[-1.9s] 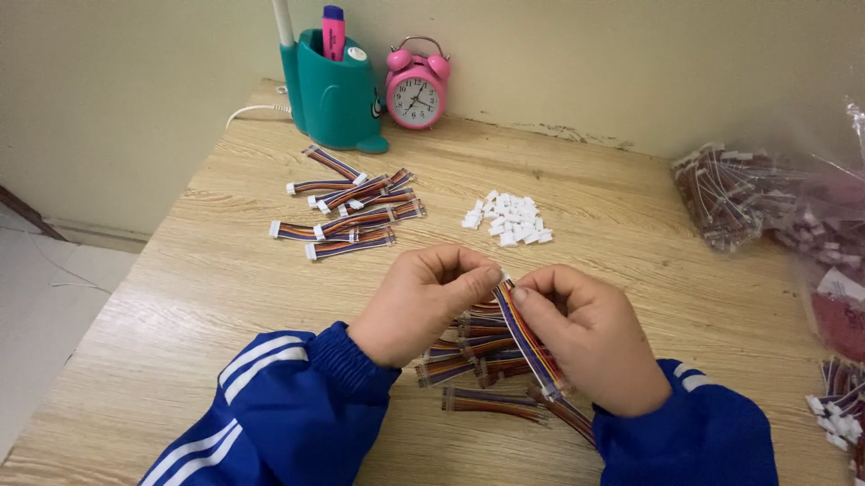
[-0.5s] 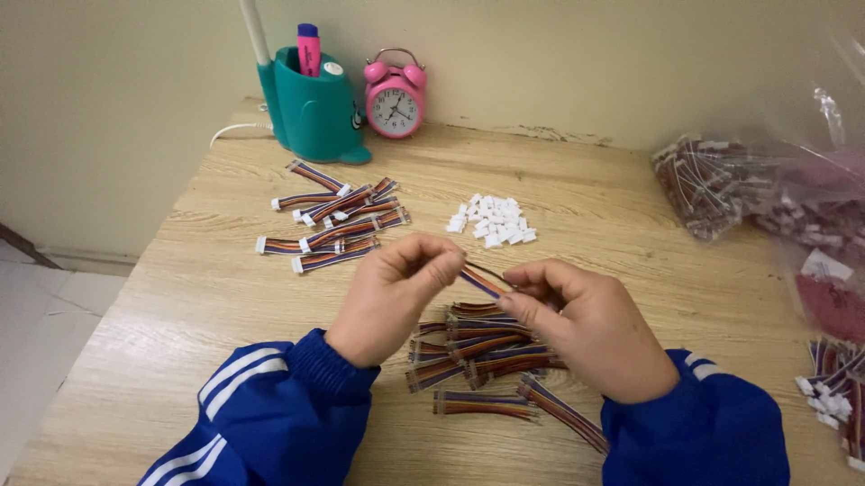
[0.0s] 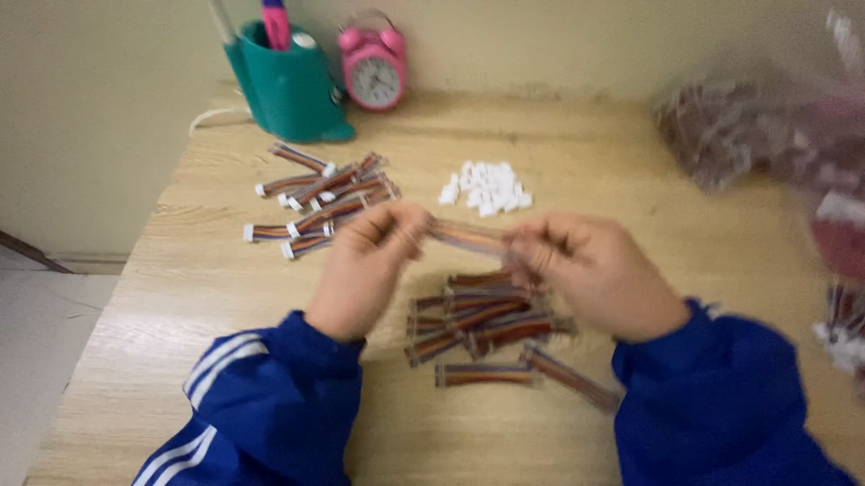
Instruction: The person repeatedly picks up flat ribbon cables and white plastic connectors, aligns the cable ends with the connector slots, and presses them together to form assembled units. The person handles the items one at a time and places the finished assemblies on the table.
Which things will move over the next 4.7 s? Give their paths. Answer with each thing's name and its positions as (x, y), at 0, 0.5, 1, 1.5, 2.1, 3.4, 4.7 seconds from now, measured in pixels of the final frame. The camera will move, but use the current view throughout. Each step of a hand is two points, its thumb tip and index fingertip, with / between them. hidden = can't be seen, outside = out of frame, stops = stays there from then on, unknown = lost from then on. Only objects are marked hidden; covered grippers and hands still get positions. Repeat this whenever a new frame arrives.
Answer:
multicolored ribbon cable with white connector: (468, 238) (349, 170) stops
multicolored ribbon cable: (573, 377) (573, 377) (573, 377) (585, 338) (507, 205) (511, 231) (536, 218)
left hand: (424, 221)/(427, 225) (336, 194)/(307, 178) (443, 252)/(452, 232) (484, 265)/(492, 241) (503, 157)/(507, 161) (529, 224)/(531, 234) (519, 207)/(520, 226)
right hand: (517, 247)/(506, 256) (519, 314)/(532, 298) (547, 354)/(560, 330) (591, 352)/(601, 350) (557, 194)/(557, 177) (566, 210)/(559, 212) (560, 201)/(569, 230)

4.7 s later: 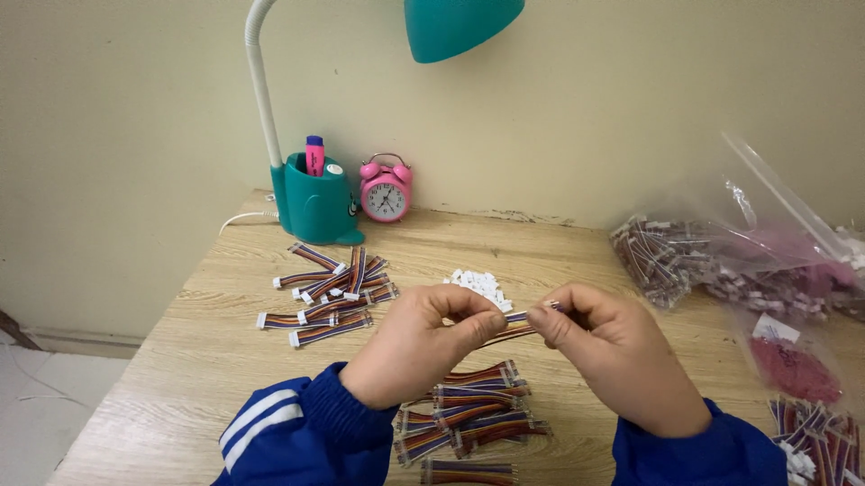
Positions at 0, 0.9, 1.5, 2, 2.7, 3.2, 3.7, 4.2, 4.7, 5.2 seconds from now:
multicolored ribbon cable: (515, 325) (532, 311) (524, 328) (530, 340) (523, 334) (525, 339) (526, 341) (386, 301) (519, 328) (528, 339)
left hand: (502, 317)/(503, 332) (489, 306)/(482, 320) (498, 323)/(491, 332) (502, 320)/(496, 326) (495, 311)/(492, 318) (500, 314)/(496, 318) (501, 316)/(497, 319) (362, 305)/(371, 315) (481, 308)/(490, 316) (503, 317)/(496, 320)
right hand: (532, 314)/(540, 337) (569, 298)/(575, 321) (527, 338)/(517, 306) (532, 323)/(518, 333) (511, 321)/(509, 325) (520, 325)/(518, 328) (525, 325)/(521, 326) unknown

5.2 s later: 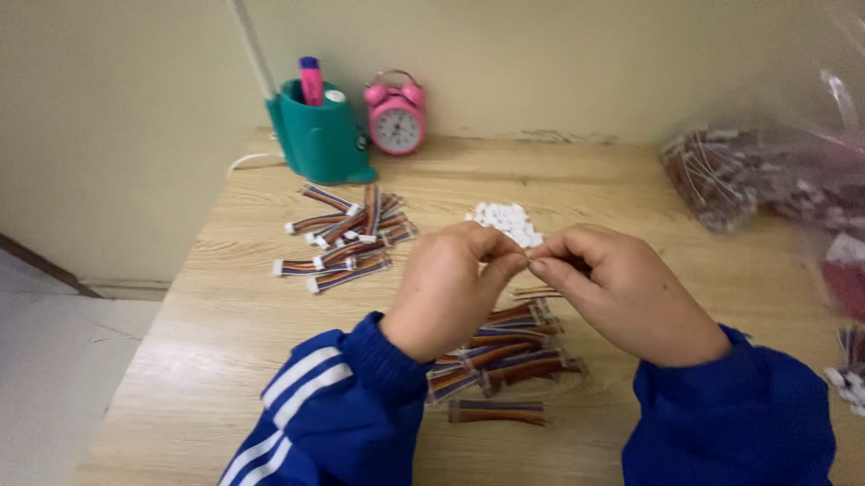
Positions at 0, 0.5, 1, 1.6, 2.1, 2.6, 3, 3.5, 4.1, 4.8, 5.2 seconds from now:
multicolored ribbon cable: (554, 282) (556, 281) (556, 285) (662, 225) (652, 226) (645, 231) (639, 237) (590, 266) (574, 268) (572, 270) (567, 273)
small white plastic connector: hidden hidden hidden hidden hidden hidden hidden (518, 234) (521, 246) (523, 251) (523, 253)
left hand: (525, 259)/(518, 262) (521, 257)/(513, 263) (521, 259)/(516, 263) (506, 250)/(508, 243) (504, 247)/(488, 255) (500, 251)/(495, 260) (499, 254)/(488, 262) (512, 235)/(526, 221) (514, 241)/(528, 234) (516, 246)/(528, 239) (517, 249)/(529, 239)
right hand: (537, 265)/(533, 267) (536, 263)/(535, 266) (533, 267)/(534, 268) (658, 202)/(657, 214) (644, 203)/(643, 217) (640, 207)/(634, 221) (632, 213)/(622, 225) (569, 242)/(563, 252) (557, 249)/(554, 257) stops

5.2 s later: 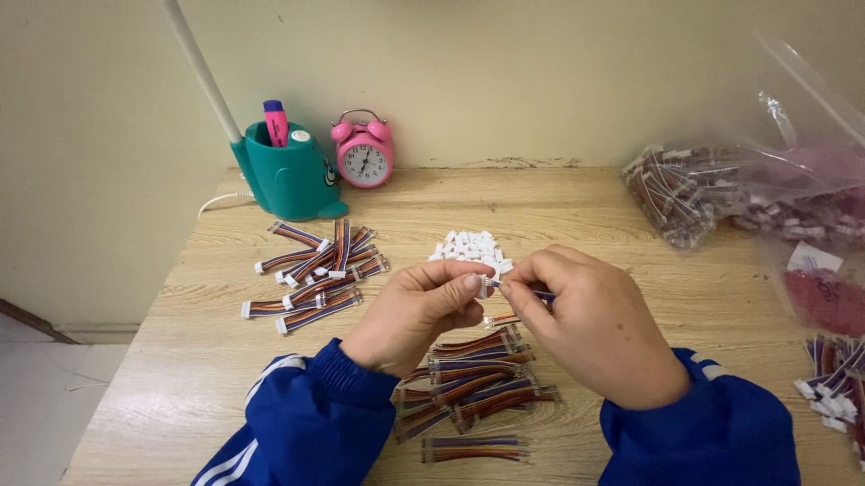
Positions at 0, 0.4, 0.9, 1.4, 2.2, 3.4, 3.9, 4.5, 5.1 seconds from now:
small white plastic connector: (484, 286) (484, 286) (481, 284) (483, 284) (484, 289) (487, 284) (453, 277) stops
left hand: (477, 283)/(489, 272) (479, 284)/(490, 277) (477, 281)/(487, 277) (476, 281)/(490, 276) (475, 290)/(486, 279) (478, 283)/(493, 283) (452, 259)/(459, 268) (481, 275)/(475, 293) (482, 277)/(479, 289)

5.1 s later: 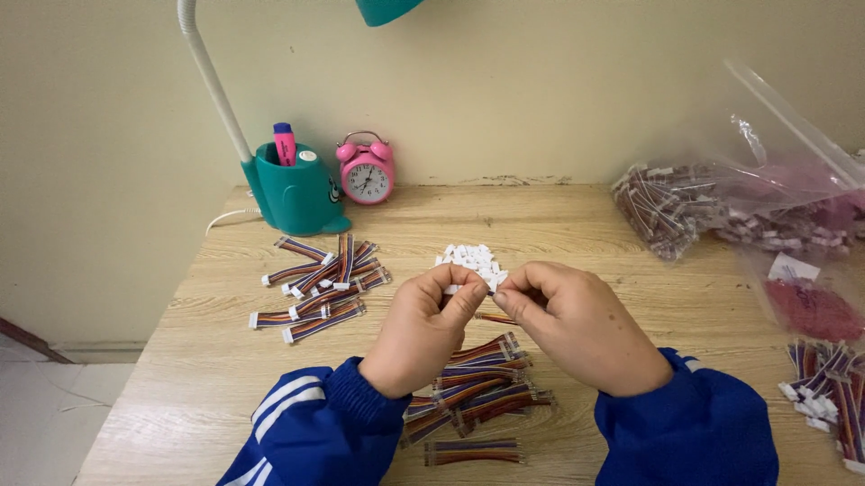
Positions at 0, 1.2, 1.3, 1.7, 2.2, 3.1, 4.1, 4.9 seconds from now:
small white plastic connector: (453, 289) (450, 285) (455, 284) (472, 276) (476, 285) (475, 291) stops
left hand: (482, 286)/(479, 297) (478, 283)/(482, 288) (475, 277)/(485, 282) (465, 277)/(480, 266) (467, 279)/(482, 271) (468, 286)/(484, 281) stops

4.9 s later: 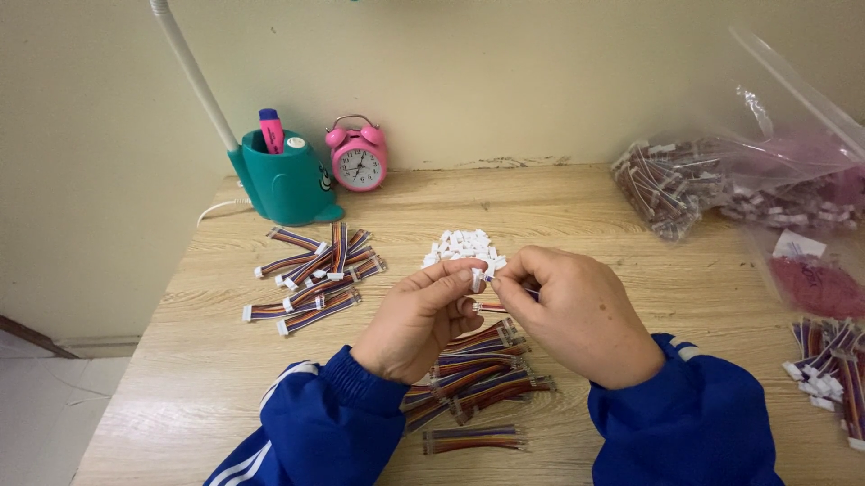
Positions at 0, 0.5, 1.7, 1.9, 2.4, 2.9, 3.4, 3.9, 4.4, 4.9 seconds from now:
multicolored ribbon cable: (514, 298) (515, 299) (515, 306) (515, 308) (519, 316) (525, 381) (527, 437) (492, 457) (456, 424) (423, 340)
small white plastic connector: (477, 279) (479, 280) (481, 284) (482, 287) (486, 294) (486, 352) (489, 384) (459, 412) (444, 383) hidden
left hand: (470, 275)/(482, 269) (475, 275)/(482, 267) (475, 282)/(483, 272) (476, 285)/(484, 270) (481, 291)/(486, 277) (490, 361)/(491, 338) (482, 401)/(493, 367) (450, 424)/(468, 390) (432, 390)/(451, 375) (410, 317)/(408, 327)
right hand: (500, 278)/(504, 295) (505, 276)/(509, 293) (506, 282)/(514, 298) (506, 285)/(511, 299) (511, 289)/(518, 311) (509, 367)/(523, 383) (514, 418)/(518, 433) (485, 442)/(485, 443) (452, 406)/(460, 418) (416, 324)/(421, 337)

